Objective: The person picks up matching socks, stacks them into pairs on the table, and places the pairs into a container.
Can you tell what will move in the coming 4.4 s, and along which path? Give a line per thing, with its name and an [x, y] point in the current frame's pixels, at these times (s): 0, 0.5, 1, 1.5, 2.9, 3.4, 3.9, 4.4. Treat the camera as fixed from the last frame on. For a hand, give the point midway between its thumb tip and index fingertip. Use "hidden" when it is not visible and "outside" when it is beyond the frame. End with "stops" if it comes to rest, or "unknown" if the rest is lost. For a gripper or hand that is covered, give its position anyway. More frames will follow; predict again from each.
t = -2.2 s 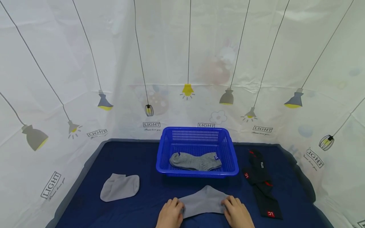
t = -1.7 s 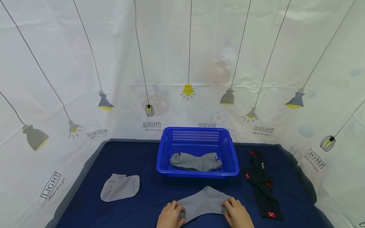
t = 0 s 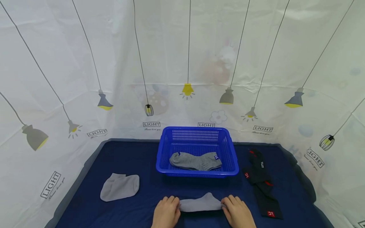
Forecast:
light gray sock: [201, 204] [200, 212] [198, 211] [198, 205] [196, 197] [196, 197] [196, 197] [196, 205]
left hand: [179, 204] [175, 210] [175, 208] [175, 198] [175, 187] [175, 194] [174, 193] [173, 198]
right hand: [221, 203] [220, 207] [218, 204] [216, 194] [215, 186] [215, 195] [216, 194] [218, 199]

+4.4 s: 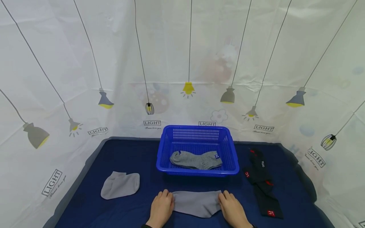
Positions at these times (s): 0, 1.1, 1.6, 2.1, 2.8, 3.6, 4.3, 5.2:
light gray sock: [120, 185] [120, 185] [120, 185] [117, 183] [119, 183] [123, 187] [134, 189] [158, 186]
left hand: [173, 197] [168, 194] [149, 186] [139, 178] [135, 178] [132, 180] [136, 182] [157, 181]
right hand: [218, 198] [216, 199] [213, 204] [214, 205] [214, 205] [213, 206] [212, 204] [210, 202]

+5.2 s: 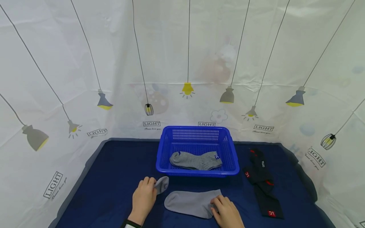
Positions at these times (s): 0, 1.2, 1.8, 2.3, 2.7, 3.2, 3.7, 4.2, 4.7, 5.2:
light gray sock: [157, 187] [198, 191] [207, 195] [204, 199] [209, 200] [211, 201] [210, 199] [198, 198] [187, 202] [186, 202]
left hand: [156, 183] [195, 185] [204, 188] [201, 193] [207, 191] [210, 194] [207, 196] [193, 196] [179, 196] [177, 198]
right hand: [210, 203] [214, 201] [218, 200] [218, 201] [219, 200] [218, 200] [218, 199] [215, 198] [206, 196] [195, 200]

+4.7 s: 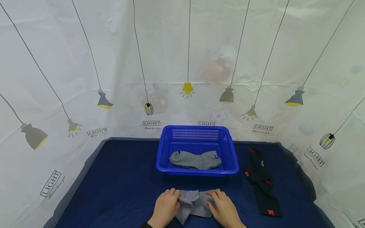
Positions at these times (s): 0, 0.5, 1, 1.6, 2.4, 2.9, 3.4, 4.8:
light gray sock: [187, 201] [186, 201] [186, 201] [187, 199] [198, 197] [198, 196] [197, 194] [193, 197]
left hand: [179, 195] [177, 197] [176, 198] [176, 193] [178, 190] [179, 190] [176, 190] [178, 205]
right hand: [206, 195] [195, 200] [193, 200] [198, 193] [215, 187] [214, 185] [213, 181] [209, 181]

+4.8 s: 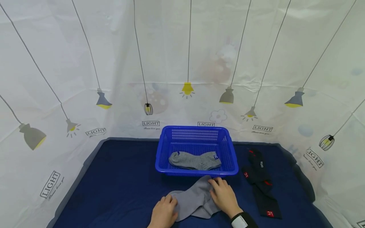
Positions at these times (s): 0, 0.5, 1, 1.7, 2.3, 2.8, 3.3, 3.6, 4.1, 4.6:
left hand: [177, 206] [178, 206] [178, 206] [175, 201] [176, 198] [176, 198] [175, 198] [174, 195] [172, 196] [170, 194]
right hand: [208, 182] [206, 181] [207, 182] [210, 183] [216, 191] [216, 193] [216, 194] [216, 190] [216, 195] [218, 192]

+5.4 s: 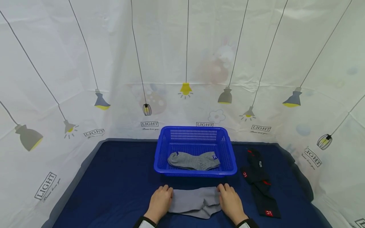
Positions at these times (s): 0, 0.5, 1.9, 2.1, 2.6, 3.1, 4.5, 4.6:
left hand: [171, 193] [184, 203] [182, 208] [181, 209] [179, 205] [186, 209] stops
right hand: [218, 190] [210, 199] [211, 206] [211, 208] [210, 206] stops

